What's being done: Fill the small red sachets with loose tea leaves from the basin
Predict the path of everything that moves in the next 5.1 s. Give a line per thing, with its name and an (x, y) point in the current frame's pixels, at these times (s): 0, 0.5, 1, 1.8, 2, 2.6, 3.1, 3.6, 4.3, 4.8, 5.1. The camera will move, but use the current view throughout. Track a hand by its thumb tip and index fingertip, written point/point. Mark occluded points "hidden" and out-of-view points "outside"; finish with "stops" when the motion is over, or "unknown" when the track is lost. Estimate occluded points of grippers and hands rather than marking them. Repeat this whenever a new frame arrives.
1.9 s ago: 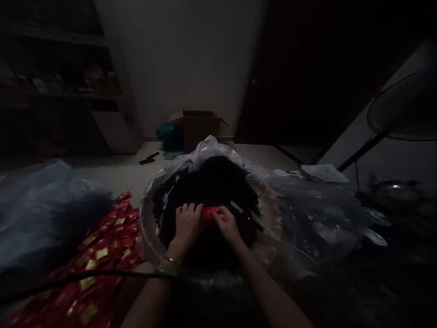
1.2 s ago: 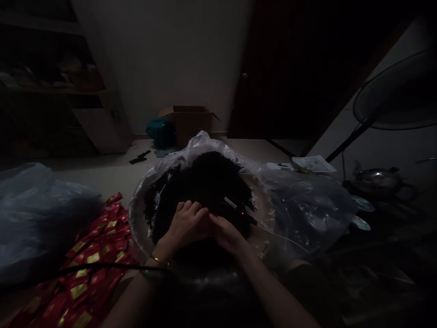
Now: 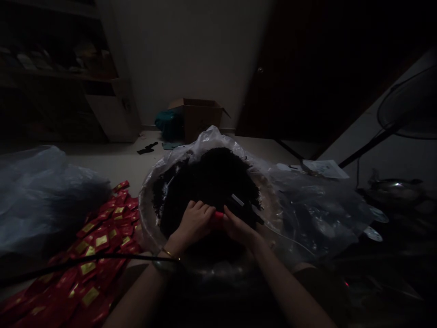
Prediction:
red tea sachet: (217, 217) (203, 210) (196, 205) (194, 202) (196, 203) (199, 202) (199, 202) (199, 202) (197, 200) (193, 199) (192, 199)
left hand: (210, 223)/(213, 213) (200, 219)/(203, 206) (197, 213)/(196, 201) (197, 210)/(194, 199) (198, 212)/(195, 199) (202, 209)/(201, 197) (201, 210)/(199, 201) (203, 209)/(201, 199) (202, 205)/(198, 199) (199, 201)/(194, 196) (199, 201)/(193, 196)

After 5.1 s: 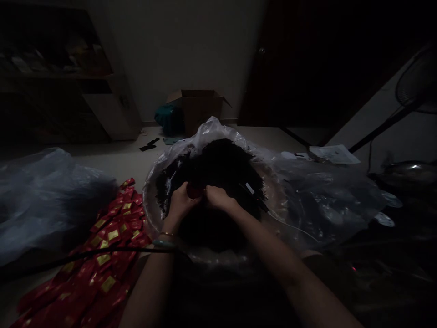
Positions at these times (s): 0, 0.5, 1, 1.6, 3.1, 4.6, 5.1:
red tea sachet: (195, 192) (197, 192) (197, 191) (199, 192) (204, 195) (209, 201) (212, 210)
left hand: (201, 195)/(195, 190) (203, 199)/(198, 186) (203, 197)/(199, 188) (203, 198)/(199, 184) (210, 203)/(200, 176) (206, 188)/(205, 188) (215, 194)/(213, 192)
right hand: (207, 204)/(202, 196) (207, 185)/(200, 177) (204, 189)/(196, 183) (206, 191)/(201, 191) (209, 198)/(210, 196) (213, 190)/(214, 185) (212, 192)/(213, 192)

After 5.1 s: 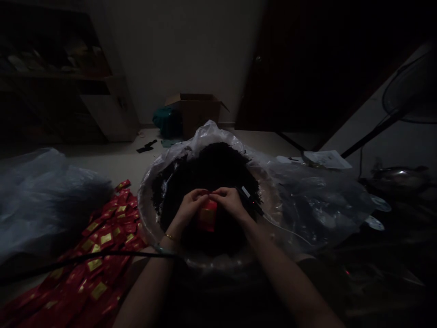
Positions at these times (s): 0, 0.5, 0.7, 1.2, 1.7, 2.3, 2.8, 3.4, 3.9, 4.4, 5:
red tea sachet: (208, 213) (205, 205) (205, 203) (207, 208) (213, 212) (210, 210) (210, 210) (209, 218) (207, 222) (208, 219) (211, 212)
black corded heat-sealing tongs: (253, 203) (252, 201) (251, 201) (224, 199) (228, 202) (228, 200) (229, 199) (226, 202) (224, 204) (226, 200) (250, 204)
left hand: (211, 198)/(209, 195) (216, 201)/(210, 197) (215, 201)/(211, 197) (219, 207)/(215, 203) (221, 213)/(219, 205) (221, 212)/(217, 206) (220, 213)/(217, 208) (213, 197)/(213, 195) (213, 198)/(213, 198) (217, 204)/(214, 195) (213, 197)/(213, 200)

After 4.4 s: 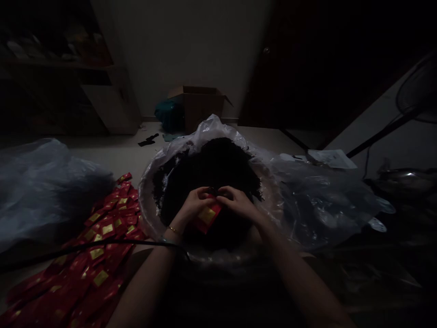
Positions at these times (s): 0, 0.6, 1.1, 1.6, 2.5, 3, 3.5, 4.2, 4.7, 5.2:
red tea sachet: (208, 214) (212, 207) (222, 208) (195, 181) (210, 200) (213, 205) (214, 209) (214, 218) hidden hidden
black corded heat-sealing tongs: (227, 196) (251, 201) (254, 203) (256, 206) (256, 206) (256, 206) (256, 206) (256, 206) (256, 206) (264, 189)
left hand: (218, 200)/(215, 191) (214, 192)/(214, 195) (201, 186)/(208, 189) (192, 181)/(194, 177) (209, 189)/(209, 190) (207, 193)/(211, 192) (209, 196)/(213, 195) (206, 206)/(209, 203) (110, 193)/(78, 180) (194, 187)/(182, 180)
right hand: (218, 197)/(217, 193) (227, 193)/(228, 192) (227, 190)/(229, 193) (209, 165)/(213, 157) (219, 190)/(223, 184) (221, 193)/(224, 190) (223, 198)/(223, 195) (228, 207)/(223, 202) (233, 212)/(225, 208) (256, 201)/(258, 190)

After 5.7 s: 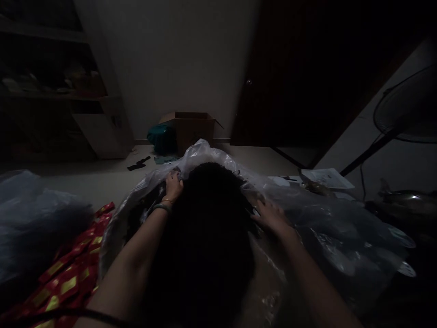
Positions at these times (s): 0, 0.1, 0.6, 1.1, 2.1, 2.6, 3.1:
black corded heat-sealing tongs: (254, 211) (254, 211) (254, 211) (254, 211) (254, 211) (264, 221) (281, 213)
clear plastic basin liner with tea leaves: (199, 223) (199, 223) (202, 213) (204, 213) (197, 236) stops
left hand: (181, 181)/(177, 173) (185, 174)/(177, 166) (184, 169)/(185, 171) (160, 172)/(162, 171) (175, 198)/(165, 199) (165, 197)/(156, 197) (161, 200)/(149, 202)
right hand: (252, 215)/(255, 203) (244, 190)/(245, 179) (241, 174)/(242, 175) (262, 171)/(259, 171) (225, 209)/(231, 206) (252, 226)/(256, 209) (291, 219)/(290, 213)

